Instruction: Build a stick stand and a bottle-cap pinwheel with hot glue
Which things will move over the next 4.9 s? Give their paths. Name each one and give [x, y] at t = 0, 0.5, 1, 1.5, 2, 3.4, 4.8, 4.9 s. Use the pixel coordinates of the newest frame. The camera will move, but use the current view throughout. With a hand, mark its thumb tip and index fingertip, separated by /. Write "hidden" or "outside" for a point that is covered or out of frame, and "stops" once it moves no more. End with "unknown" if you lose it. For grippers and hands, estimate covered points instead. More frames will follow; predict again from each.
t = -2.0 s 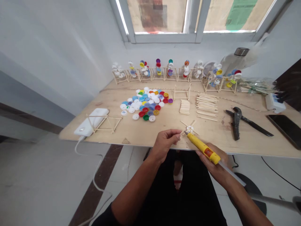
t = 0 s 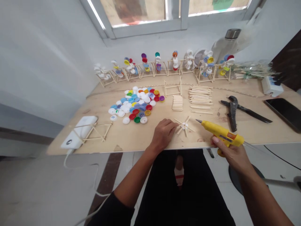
left hand: [176, 128]/[179, 127] [176, 128]/[179, 128] [177, 127]/[179, 128] [177, 127]/[180, 128] [178, 128]/[180, 127] [176, 138]/[181, 127] [176, 114]/[177, 114] [175, 115]/[176, 115]

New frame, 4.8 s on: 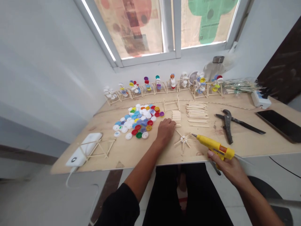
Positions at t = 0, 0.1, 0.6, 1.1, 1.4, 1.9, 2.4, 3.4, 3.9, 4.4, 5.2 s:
yellow hot glue gun: [215, 147] [216, 147] [216, 146] [215, 146] [215, 146] [215, 146] [200, 156] [195, 160] [196, 163] [199, 160] [214, 145]
short wooden stick: [178, 126] [178, 127] [176, 128] [166, 136] [166, 138] [168, 136] [172, 139] [172, 145] [173, 145] [173, 147] [178, 138]
left hand: [175, 128]/[176, 128] [175, 129]/[175, 129] [173, 130]/[173, 131] [167, 136]/[168, 137] [167, 141]/[167, 137] [167, 141]/[169, 140] [171, 143]/[174, 141] [171, 149]/[174, 147] [172, 150]/[174, 149] [172, 152]/[174, 150] [174, 139]/[176, 139]
right hand: [207, 152]/[208, 150] [207, 152]/[208, 151] [207, 151]/[208, 151] [207, 151]/[209, 150] [207, 151]/[208, 152] [207, 151]/[210, 155] [195, 161]/[201, 165] [191, 165]/[196, 167] [193, 165]/[198, 169] [195, 164]/[200, 169] [206, 150]/[209, 153]

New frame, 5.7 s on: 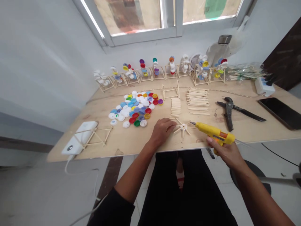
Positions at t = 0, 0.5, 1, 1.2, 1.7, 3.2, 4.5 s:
left hand: [175, 126]/[177, 127] [175, 126]/[177, 127] [176, 126]/[177, 127] [175, 126]/[177, 127] [175, 126]/[177, 128] [179, 137]/[182, 137] [188, 139]/[188, 127]

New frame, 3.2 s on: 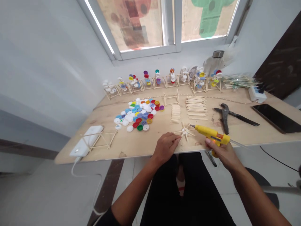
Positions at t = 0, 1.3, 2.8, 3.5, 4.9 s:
yellow hot glue gun: [212, 134] [212, 134] [214, 134] [206, 142] [198, 147]
short wooden stick: hidden hidden [173, 126] [177, 131] [176, 134]
left hand: [179, 139]/[182, 139] [187, 141]/[187, 130] [171, 127]/[170, 128] [177, 136]/[177, 133] [176, 139]/[176, 136]
right hand: [205, 139]/[205, 140] [205, 139]/[206, 140] [206, 139]/[207, 142] [198, 147]/[201, 148] [193, 151]/[199, 153]

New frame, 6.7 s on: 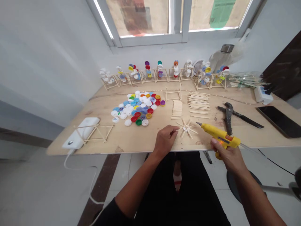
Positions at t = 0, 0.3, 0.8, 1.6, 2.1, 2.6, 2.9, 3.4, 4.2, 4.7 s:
left hand: [177, 133]/[180, 130] [178, 132]/[183, 131] [179, 131]/[183, 131] [181, 130]/[182, 131] [181, 131]/[182, 131] [176, 133]/[178, 130] [179, 138]/[183, 138] [189, 140]/[190, 126] stops
right hand: [211, 139]/[214, 145] [211, 139]/[214, 144] [210, 139]/[211, 141] [209, 139]/[211, 140] [209, 140]/[209, 141] [210, 140]/[212, 144] [211, 140]/[213, 145] [212, 140]/[215, 145] [211, 140]/[210, 141] [212, 139]/[212, 144]

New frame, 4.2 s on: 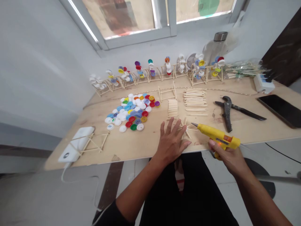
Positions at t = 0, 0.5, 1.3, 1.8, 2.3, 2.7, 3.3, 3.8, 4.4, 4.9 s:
yellow hot glue gun: [218, 136] [218, 135] [218, 136] [212, 137] [200, 137] [192, 137] [191, 137] [188, 138] [187, 137] [188, 135]
spoked stick wheel with white hub: [185, 128] [185, 128] [177, 131] [172, 135] stops
left hand: [189, 142]/[187, 128] [187, 143]/[186, 129] [170, 140]/[168, 142] [166, 142]/[166, 139] [164, 140]/[165, 140] stops
right hand: [209, 140]/[209, 140] [210, 140]/[211, 144] [210, 142]/[214, 147] [202, 145]/[207, 147] unknown

